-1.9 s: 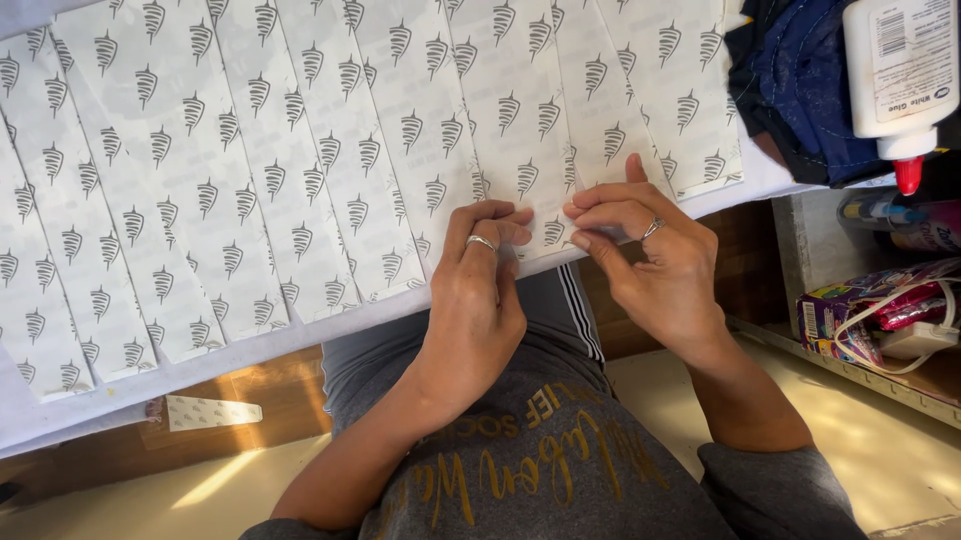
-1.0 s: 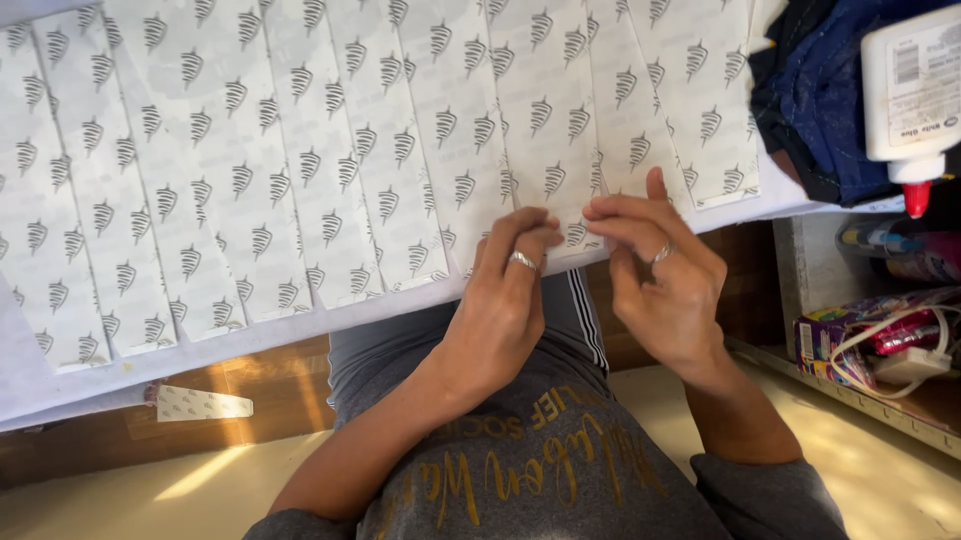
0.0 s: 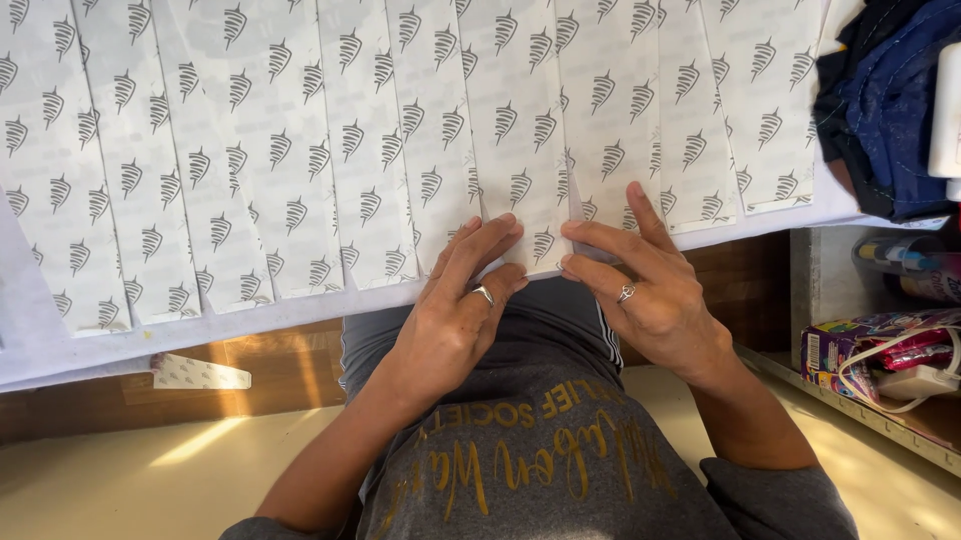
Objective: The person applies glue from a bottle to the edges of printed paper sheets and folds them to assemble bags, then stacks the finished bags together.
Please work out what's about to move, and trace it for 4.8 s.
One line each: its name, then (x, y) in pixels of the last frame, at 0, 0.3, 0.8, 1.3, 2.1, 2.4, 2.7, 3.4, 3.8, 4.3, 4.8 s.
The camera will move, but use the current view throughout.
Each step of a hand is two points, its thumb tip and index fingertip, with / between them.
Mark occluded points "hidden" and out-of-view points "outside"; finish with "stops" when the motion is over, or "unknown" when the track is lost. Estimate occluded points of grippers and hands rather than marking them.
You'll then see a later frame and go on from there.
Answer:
left hand: (513, 282)/(517, 269) (511, 270)/(516, 267) (512, 257)/(499, 248) (531, 254)/(504, 240) (427, 294)/(421, 268) (437, 291)/(428, 263) (444, 294)/(440, 280) (438, 275)/(428, 280) (414, 274)/(422, 274) (429, 274)/(438, 263) (355, 304)/(351, 288)
right hand: (572, 262)/(570, 261) (566, 251)/(567, 252) (541, 243)/(554, 229) (565, 241)/(562, 233) (534, 247)/(532, 216) (461, 286)/(457, 251) (486, 283)/(484, 268) (479, 261)/(487, 262) (491, 255)/(486, 255) (471, 255)/(482, 252) (453, 264)/(449, 234)

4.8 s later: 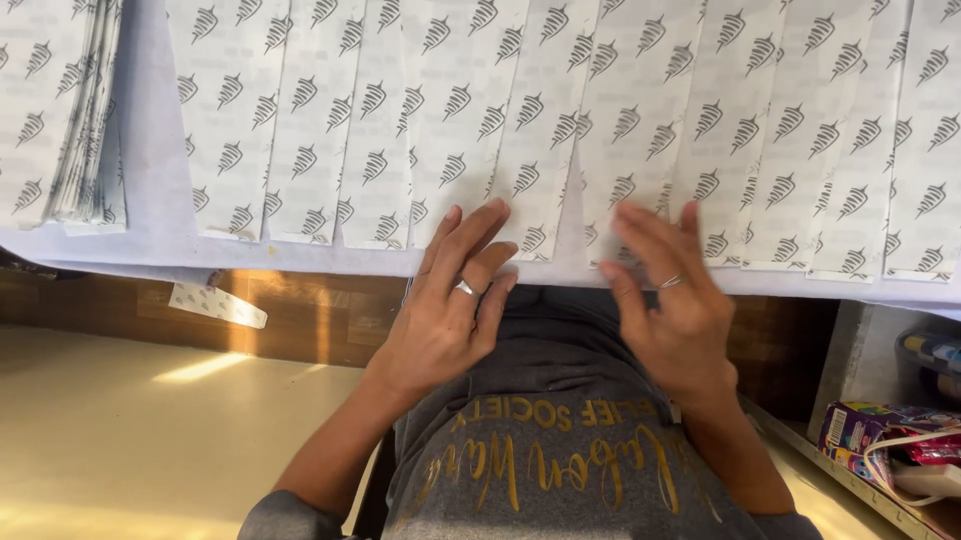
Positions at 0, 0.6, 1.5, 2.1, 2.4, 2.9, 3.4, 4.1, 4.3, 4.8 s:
left hand: (508, 270)/(510, 253) (502, 277)/(502, 268) (503, 253)/(492, 241) (501, 255)/(498, 233) (494, 259)/(504, 242) (424, 271)/(413, 242) (423, 281)/(432, 257) (433, 253)/(428, 260) (435, 254)/(426, 253) (432, 248)/(419, 231)
right hand: (606, 255)/(618, 224) (553, 273)/(559, 261) (542, 249)/(561, 243) (562, 243)/(560, 249) (570, 246)/(561, 251) (513, 251)/(520, 225) (476, 271)/(478, 261) (475, 254)/(488, 263) (472, 254)/(487, 258) (474, 249)/(477, 245)

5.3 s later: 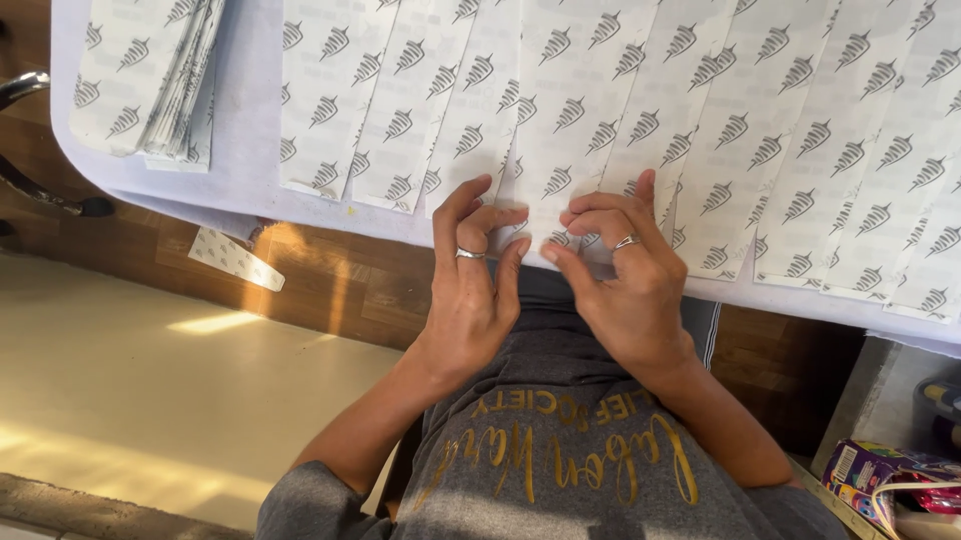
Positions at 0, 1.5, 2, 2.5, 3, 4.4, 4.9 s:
left hand: (523, 237)/(512, 219) (436, 227)/(430, 229) (437, 225)/(426, 207) (451, 225)/(420, 207) (419, 225)/(420, 219) (354, 215)/(352, 220) (351, 211)/(334, 197)
right hand: (548, 242)/(568, 233) (478, 232)/(485, 240) (459, 223)/(474, 214) (479, 227)/(480, 219) (488, 229)/(477, 221) (393, 219)/(404, 227) (397, 214)/(393, 204)

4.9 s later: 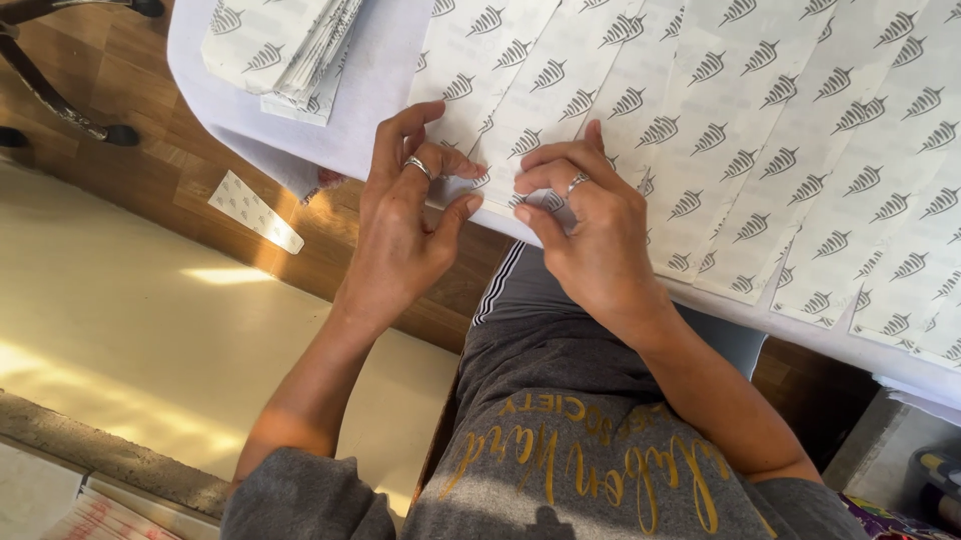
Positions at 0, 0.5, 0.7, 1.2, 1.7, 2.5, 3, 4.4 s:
left hand: (477, 192)/(470, 175) (471, 188)/(463, 181) (472, 189)/(464, 178) (392, 175)/(394, 141) (386, 178)/(389, 174) (382, 173)/(387, 167) (395, 160)/(374, 169) (383, 155)/(342, 129)
right hand: (514, 203)/(520, 193) (518, 208)/(519, 197) (497, 206)/(516, 191) (459, 194)/(450, 164) (426, 195)/(429, 184) (432, 187)/(441, 198) (439, 173)/(442, 191) (445, 179)/(444, 173)

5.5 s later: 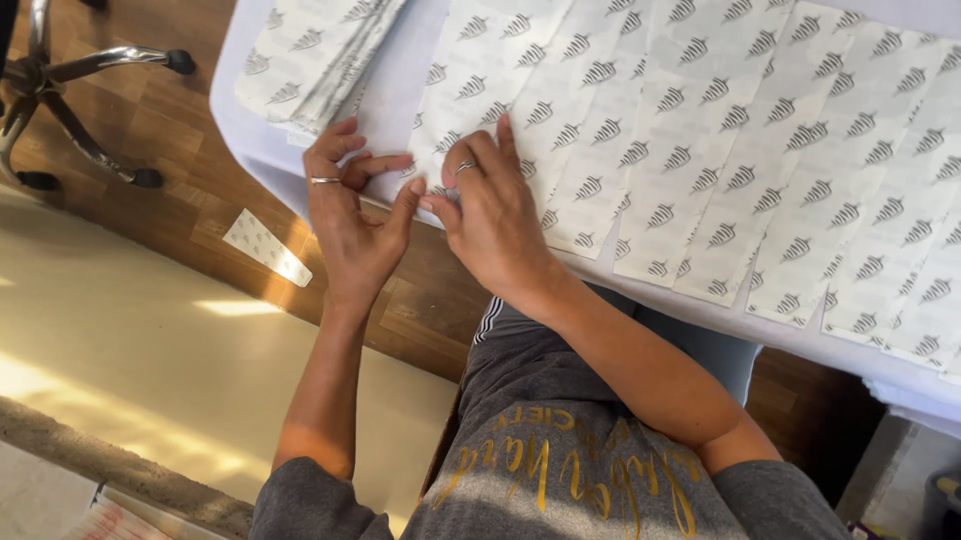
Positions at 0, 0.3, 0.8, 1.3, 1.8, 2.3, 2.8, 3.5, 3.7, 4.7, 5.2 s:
white printed paper bag: (473, 90) (472, 80) (471, 63) (471, 63) (471, 63) (471, 63) (471, 63) (471, 63) (471, 63) hidden hidden
bunch of white printed paper bags: hidden hidden hidden hidden hidden hidden hidden hidden hidden (815, 169) (788, 190)
left hand: (413, 172)/(361, 145) (388, 164)/(386, 154) (573, 183)/(549, 169) outside outside outside outside outside outside (751, 118)/(685, 33) (756, 190)/(685, 70)
right hand: (425, 201)/(447, 187) (462, 212)/(461, 192) outside outside outside outside outside outside outside (891, 300)/outside (833, 251)/outside

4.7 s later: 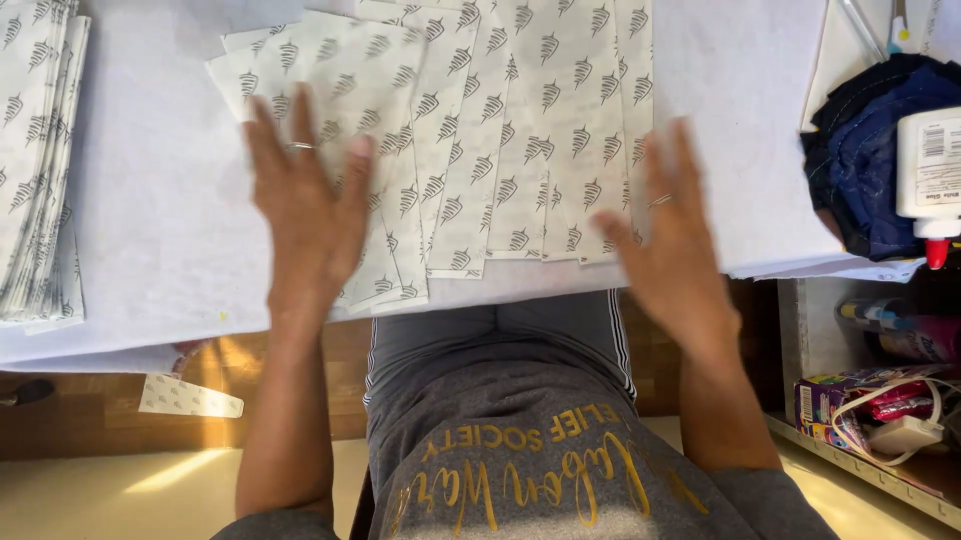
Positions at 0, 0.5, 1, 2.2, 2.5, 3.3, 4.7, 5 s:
bunch of white printed paper bags: (458, 150) (465, 172) (418, 180) (404, 214) (396, 222) (408, 169) (425, 162) (451, 157)
left hand: (363, 140)/(289, 90) (430, 187)/(323, 115) (399, 185)/(318, 133) (415, 296)/(360, 234) (416, 312)/(367, 248) (409, 256)/(429, 249) (461, 198)/(433, 144) (458, 193)/(442, 150)
right hand: (596, 221)/(646, 141) (533, 202)/(600, 103) (504, 253)/(538, 146) (454, 229)/(485, 130) (439, 240)/(468, 141) (477, 220)/(464, 49) (522, 150)/(522, 122) (585, 103)/(606, 57)

